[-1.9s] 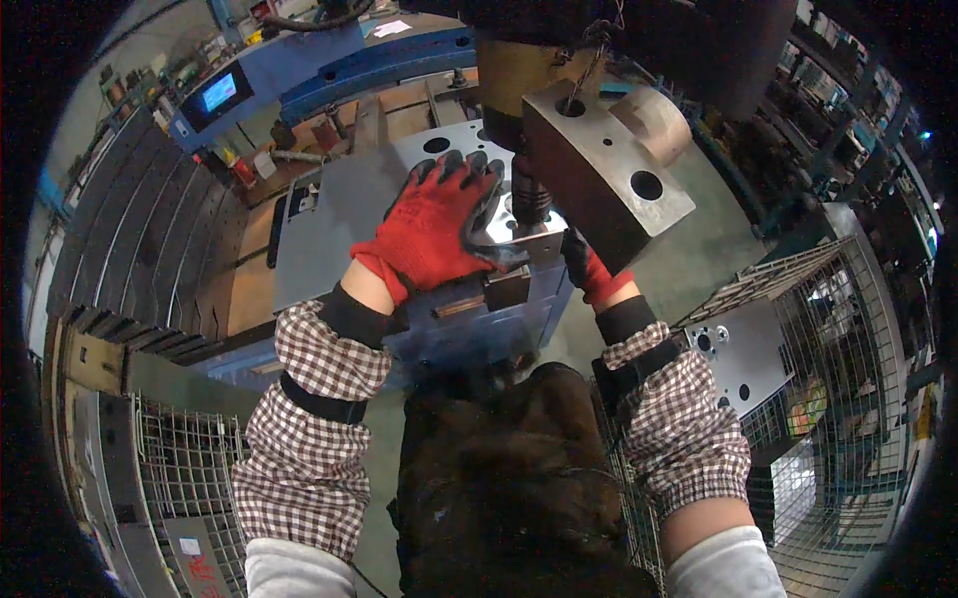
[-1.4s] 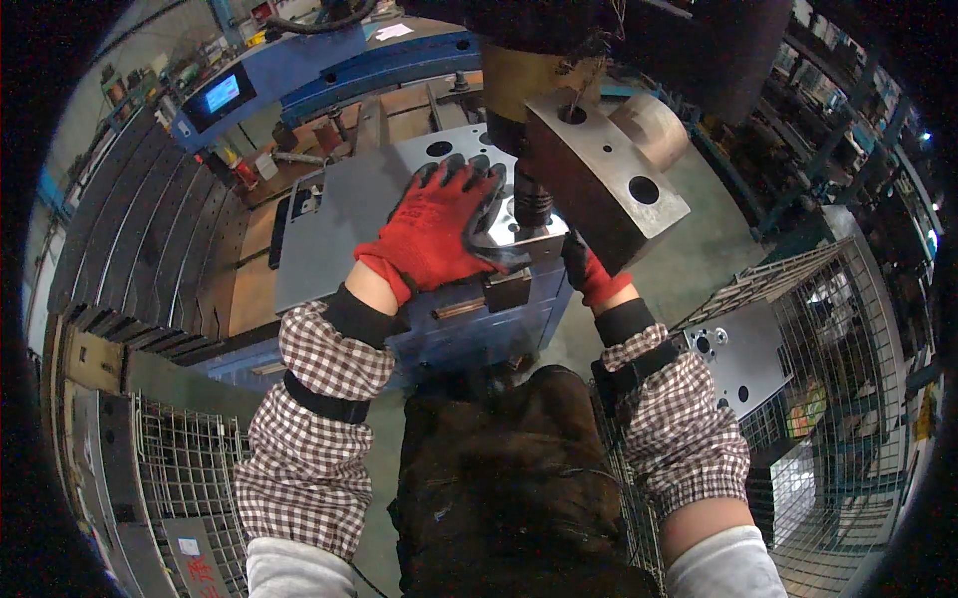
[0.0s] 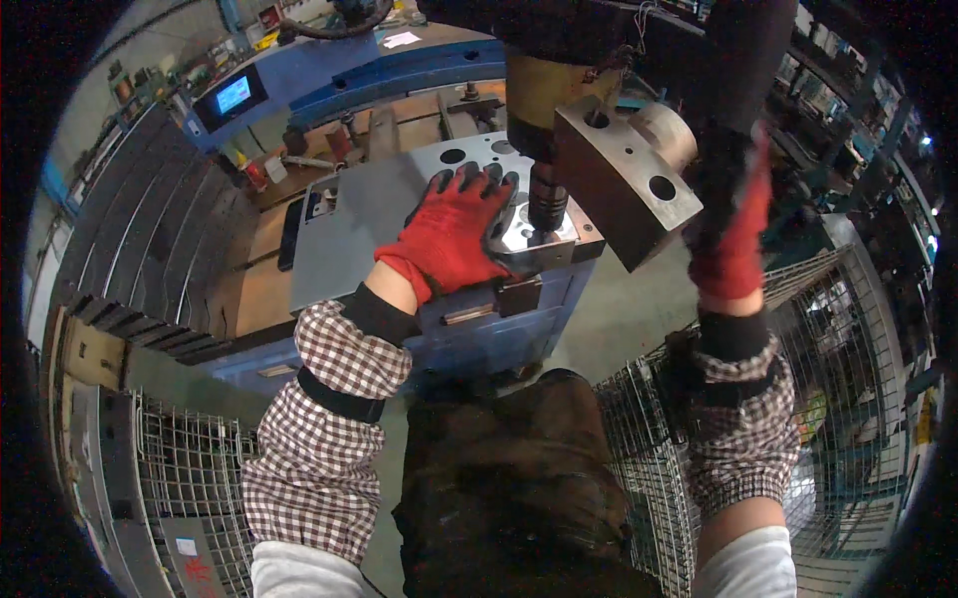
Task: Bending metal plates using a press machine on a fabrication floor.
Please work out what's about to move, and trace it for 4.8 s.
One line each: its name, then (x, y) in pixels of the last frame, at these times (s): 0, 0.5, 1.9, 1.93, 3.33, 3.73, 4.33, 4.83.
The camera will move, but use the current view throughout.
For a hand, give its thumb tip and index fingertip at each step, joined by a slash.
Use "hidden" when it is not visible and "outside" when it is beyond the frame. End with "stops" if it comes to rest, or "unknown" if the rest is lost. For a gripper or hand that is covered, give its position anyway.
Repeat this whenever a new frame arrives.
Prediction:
flanged steel plate with holes: (404, 214) hidden (420, 201) (420, 201) (223, 485) (106, 416) (195, 512) (258, 477)
articulated tapping machine arm and head: (557, 90) (562, 82) outside outside outside stops
right hand: (729, 136)/(716, 100) (779, 89)/(773, 8) unknown

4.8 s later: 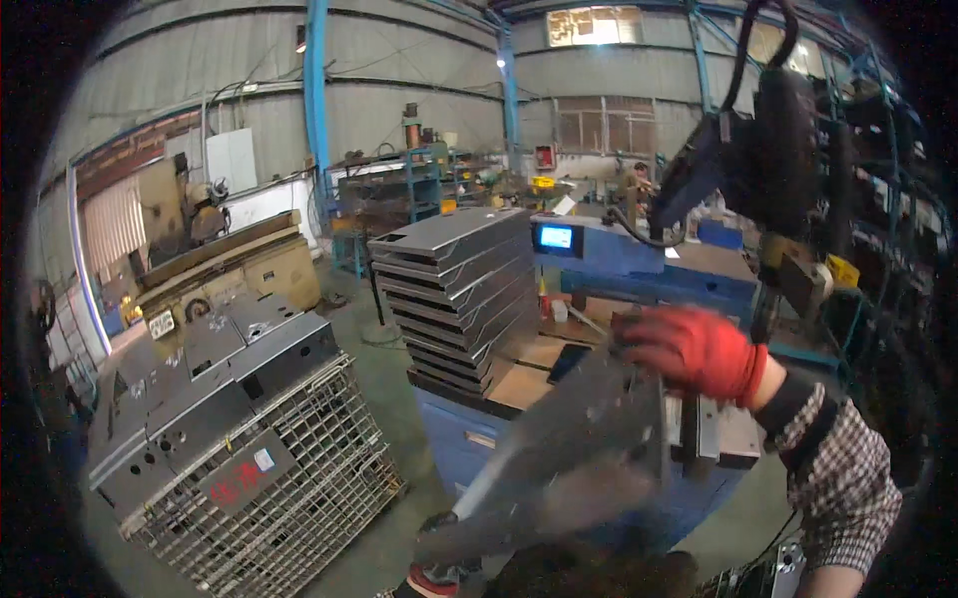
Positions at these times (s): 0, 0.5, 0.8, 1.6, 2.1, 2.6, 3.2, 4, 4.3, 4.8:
flanged steel plate with holes: (561, 456) (479, 184) (445, 181) (562, 233) stops
flanged steel plate with holes: (805, 563) (805, 563) (805, 563) (805, 563) (805, 563) (803, 570) (829, 556) (680, 501) (625, 463) (625, 456)
left hand: (446, 471)/(466, 455) (362, 254)/(366, 231) (357, 202)/(358, 206) (456, 275)/(434, 253) (631, 511)/(637, 499) (647, 548)/(654, 548) (757, 572)/(765, 581) (578, 504)/(583, 483) (531, 461)/(533, 443) (556, 425)/(550, 398)
right hand: (648, 365)/(616, 346) (655, 492)/(658, 441) (743, 514)/(758, 485) (782, 511)/(791, 493) unknown

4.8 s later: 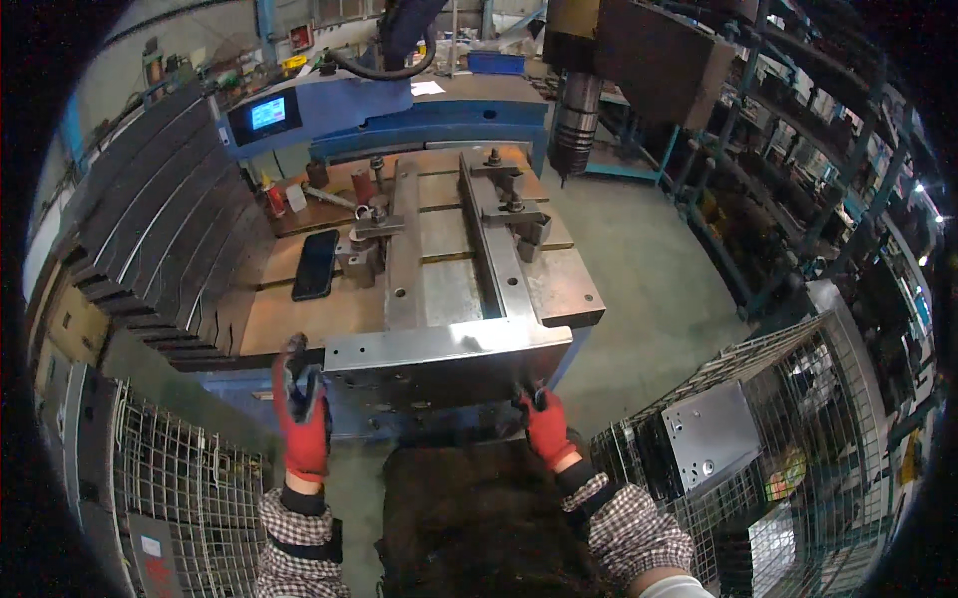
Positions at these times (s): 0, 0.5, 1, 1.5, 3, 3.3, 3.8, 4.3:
articulated tapping machine arm and head: (581, 18) (581, 18) (581, 18) (594, 16) (610, 159) (552, 178) (507, 207) (479, 205)
left hand: (329, 383)/(306, 347) (475, 375)/(477, 311) (458, 379)/(463, 312) (465, 373)/(464, 309) (475, 372)/(476, 307) (462, 375)/(465, 308) stops
right hand: (516, 395)/(525, 384) (520, 393)/(523, 390) (743, 135)/(745, 107) outside (670, 308)/(670, 274) (733, 182)/(750, 122) (637, 127)/(647, 48) (576, 111)/(577, 36)

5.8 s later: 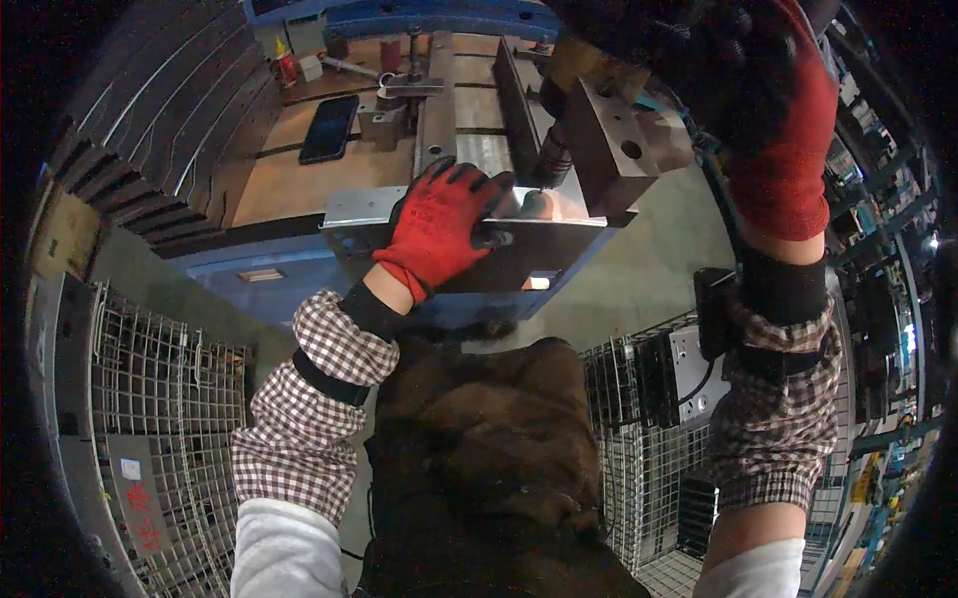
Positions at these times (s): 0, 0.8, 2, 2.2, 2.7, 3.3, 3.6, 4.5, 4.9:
right hand: (711, 20)/outside outside (727, 27)/outside (729, 24)/outside (701, 24)/outside (715, 31)/outside (717, 29)/outside (708, 146)/(721, 111) (572, 215)/(580, 195)

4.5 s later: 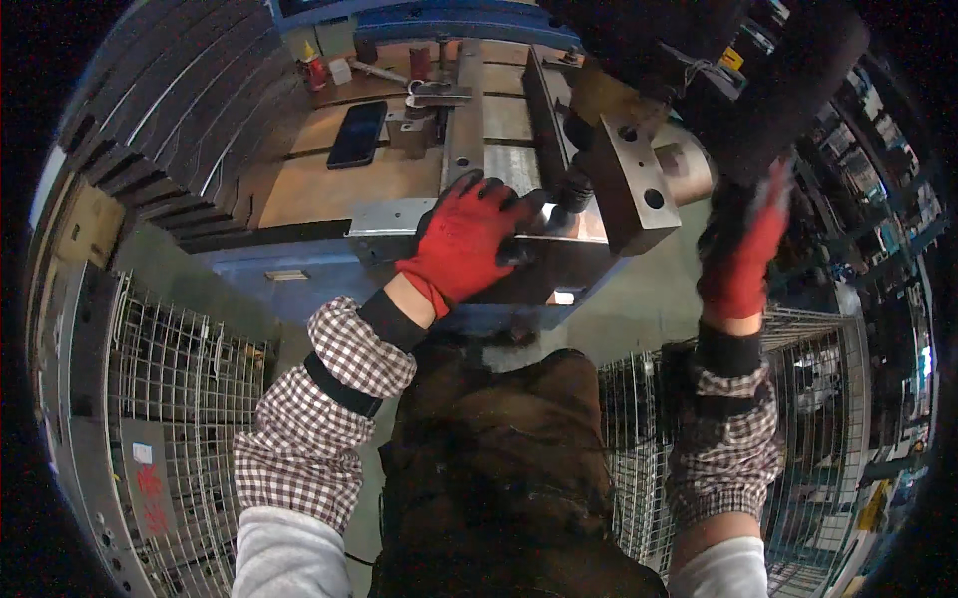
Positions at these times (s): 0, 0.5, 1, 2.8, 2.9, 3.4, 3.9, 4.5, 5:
flanged steel plate with holes: (479, 251) (477, 250) (480, 248) (475, 242) (475, 243) (468, 239) (463, 234) (443, 242) (440, 238)
articulated tapping machine arm and head: (614, 102) (614, 102) (614, 102) (585, 61) (586, 69) (596, 18) outside (360, 61) (361, 55)
left hand: (508, 260)/(529, 197) (522, 255)/(541, 193) (539, 261)/(532, 192) (528, 254)/(525, 180) (527, 254)/(525, 182) (523, 247)/(518, 179) (529, 244)/(517, 177) (545, 240)/(528, 177) (526, 231)/(524, 184)
right hand: (736, 168)/(750, 130) (599, 231)/(608, 211) (593, 238)/(612, 214) (756, 34)/outside (732, 33)/outside outside unknown

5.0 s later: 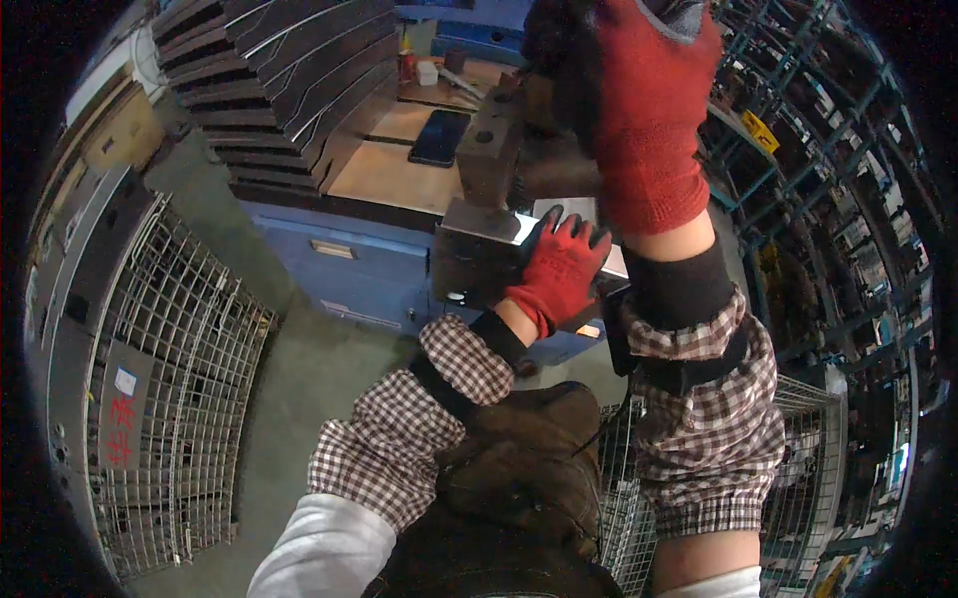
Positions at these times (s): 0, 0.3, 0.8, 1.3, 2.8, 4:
flanged steel plate with holes: (516, 266) (516, 270) (504, 270) (492, 265) (545, 268) (534, 265)
articulated tapping machine arm and head: (539, 97) (540, 102) (538, 104) (516, 102) (543, 103) (543, 103)
left hand: (592, 279)/(602, 238) (592, 276)/(600, 243) (592, 273)/(578, 253) (577, 260)/(576, 233) (599, 287)/(603, 226) (590, 286)/(599, 227)
right hand: outside (525, 1)/outside (553, 3)/outside outside (606, 170)/(595, 182) (654, 114)/(697, 52)

